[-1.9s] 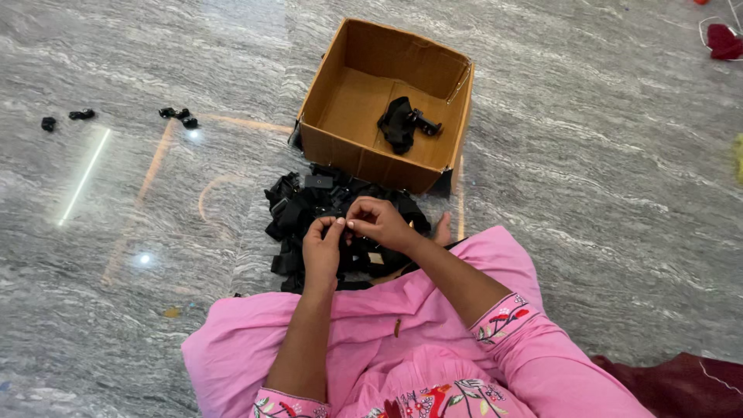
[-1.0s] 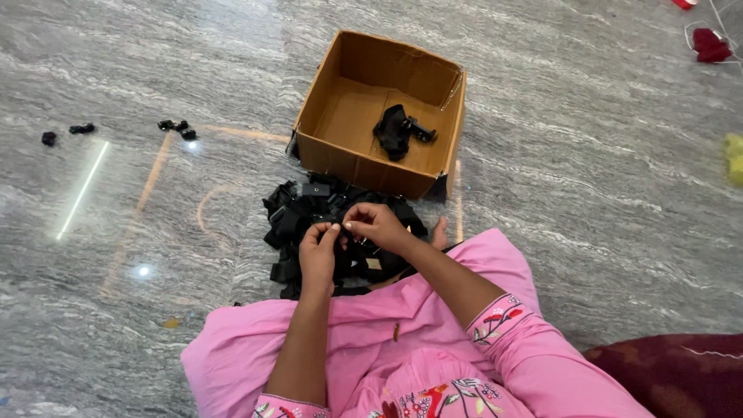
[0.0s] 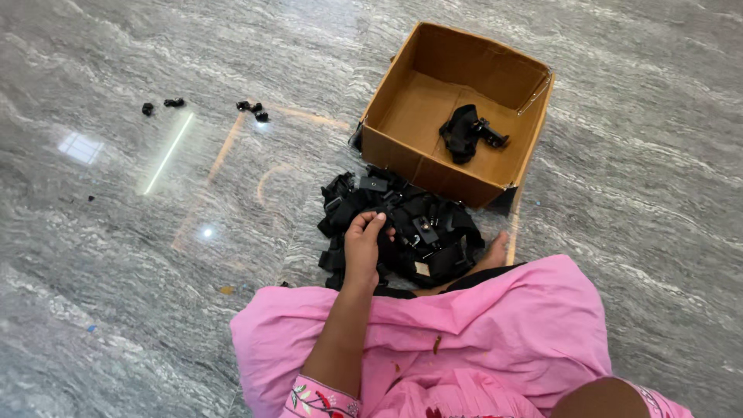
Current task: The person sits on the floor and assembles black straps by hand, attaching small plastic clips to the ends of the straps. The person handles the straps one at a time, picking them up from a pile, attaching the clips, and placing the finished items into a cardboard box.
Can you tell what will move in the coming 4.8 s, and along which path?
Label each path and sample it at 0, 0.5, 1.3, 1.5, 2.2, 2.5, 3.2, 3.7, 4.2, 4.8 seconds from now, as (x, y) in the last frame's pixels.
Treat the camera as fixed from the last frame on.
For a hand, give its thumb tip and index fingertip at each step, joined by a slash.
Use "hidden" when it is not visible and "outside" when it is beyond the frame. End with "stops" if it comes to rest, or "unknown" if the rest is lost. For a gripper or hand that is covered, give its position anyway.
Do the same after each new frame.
black strap with plastic clip: (385, 224) (382, 226) (371, 218) (371, 217) (377, 221) (375, 226) (405, 216) (405, 211) (400, 224) (411, 230)
left hand: (382, 215)/(382, 217) (378, 217)/(378, 218) (368, 207)/(368, 209) (368, 207)/(368, 208) (373, 210)/(374, 212) (372, 215)/(372, 215) (393, 216)/(398, 218) (398, 214)/(404, 209) (401, 215)/(406, 219) (410, 221)/(414, 226)
right hand: (462, 344)/(408, 337) (573, 396)/(483, 339) (711, 305)/(648, 298) (595, 255)/(607, 233) (424, 364)/(426, 359) (428, 390)/(430, 377) (405, 227)/(405, 209) (412, 211)/(410, 212) (441, 235)/(422, 194) (504, 391)/(416, 298)

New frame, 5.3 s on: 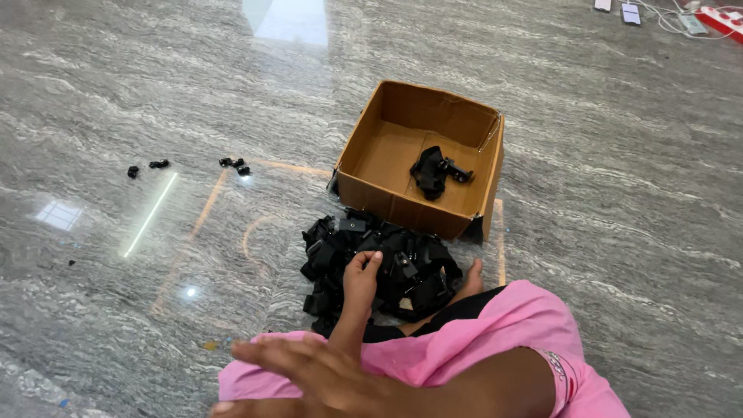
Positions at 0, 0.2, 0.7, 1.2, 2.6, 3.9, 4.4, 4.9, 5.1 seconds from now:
black strap with plastic clip: (382, 262) (387, 265) (382, 266) (384, 263) (377, 247) (378, 254) stops
left hand: (379, 253)/(383, 257) (380, 253)/(383, 258) (380, 255)/(383, 260) (380, 253)/(383, 258) (366, 254)/(357, 236) (380, 261)/(368, 249) (380, 262)/(367, 246) (378, 262)/(364, 251) (379, 265)/(363, 252)
right hand: outside/(221, 414) outside/(195, 374) outside/(279, 394) (405, 341)/(399, 313) (397, 243)/(394, 238) (396, 244)/(394, 239) (394, 249)/(393, 242) (393, 252)/(399, 244) (391, 258)/(397, 242)

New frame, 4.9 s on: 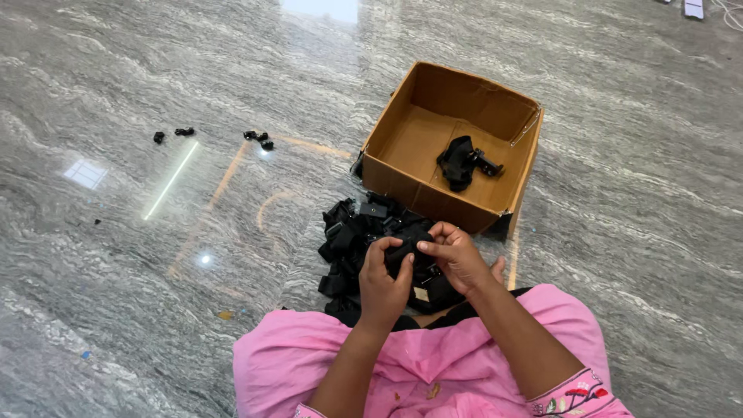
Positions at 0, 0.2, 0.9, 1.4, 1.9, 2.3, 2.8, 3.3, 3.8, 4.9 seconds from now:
left hand: (410, 256)/(396, 243) (410, 259)/(394, 243) (394, 246)/(400, 239) (415, 254)/(421, 258) (410, 251)/(410, 257) (416, 254)/(419, 257) (412, 253)/(414, 254) (407, 251)/(406, 239) (417, 253)/(411, 231) (419, 258)/(416, 232)
right hand: (423, 245)/(431, 236) (421, 251)/(429, 235) (437, 240)/(437, 231) (420, 258)/(424, 242) (421, 258)/(420, 258) (425, 252)/(427, 251) (419, 255)/(423, 256) (428, 241)/(424, 240) (432, 232)/(423, 232) (431, 235)/(424, 236)

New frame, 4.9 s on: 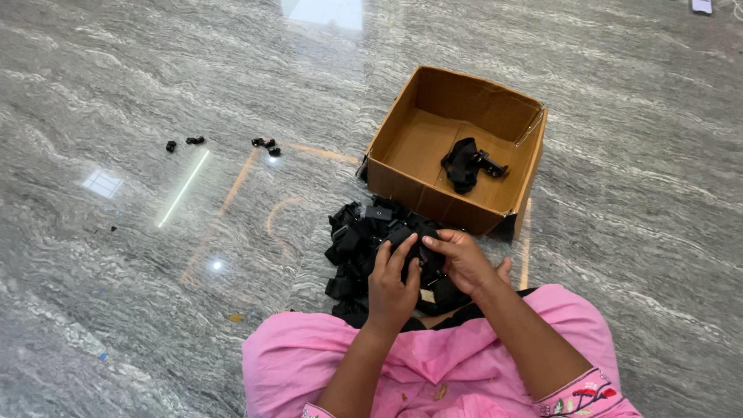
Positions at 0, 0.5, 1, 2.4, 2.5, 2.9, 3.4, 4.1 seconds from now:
black strap with plastic clip: (414, 245) (416, 244) (419, 245) (413, 259) (413, 258) (402, 260) (408, 256) (414, 259)
left hand: (416, 261)/(412, 236) (417, 262)/(414, 238) (418, 262)/(414, 236) (409, 262)/(405, 239) (410, 262)/(404, 239) (403, 258)/(399, 235) (402, 254)/(397, 238) (411, 255)/(415, 259)
right hand: (429, 239)/(422, 240) (427, 242)/(420, 241) (428, 242)/(423, 242) (420, 258)/(418, 262) (420, 258)/(420, 264) (414, 301)/(403, 297) (419, 256)/(415, 260) (421, 257)/(419, 253)

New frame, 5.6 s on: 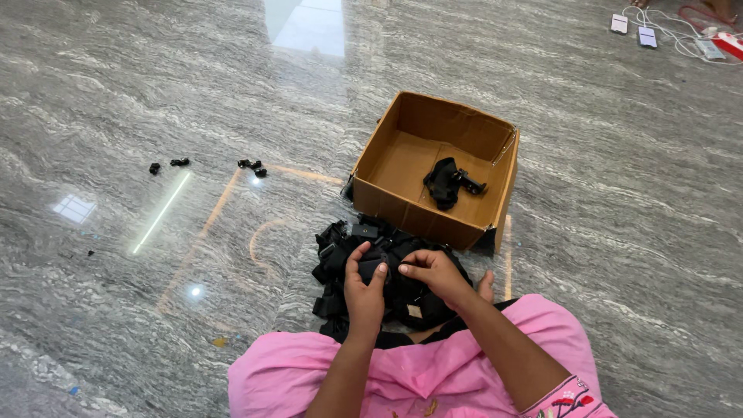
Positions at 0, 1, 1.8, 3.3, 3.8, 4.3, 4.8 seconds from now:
left hand: (385, 265)/(370, 244) (385, 268)/(356, 233) (381, 266)/(364, 235) (386, 260)/(387, 263) stops
right hand: (403, 269)/(401, 269) (402, 272)/(400, 267) (402, 265)/(406, 258) (407, 258)/(402, 256) (402, 265)/(402, 258) (405, 260)/(406, 254) (400, 266)/(401, 259)

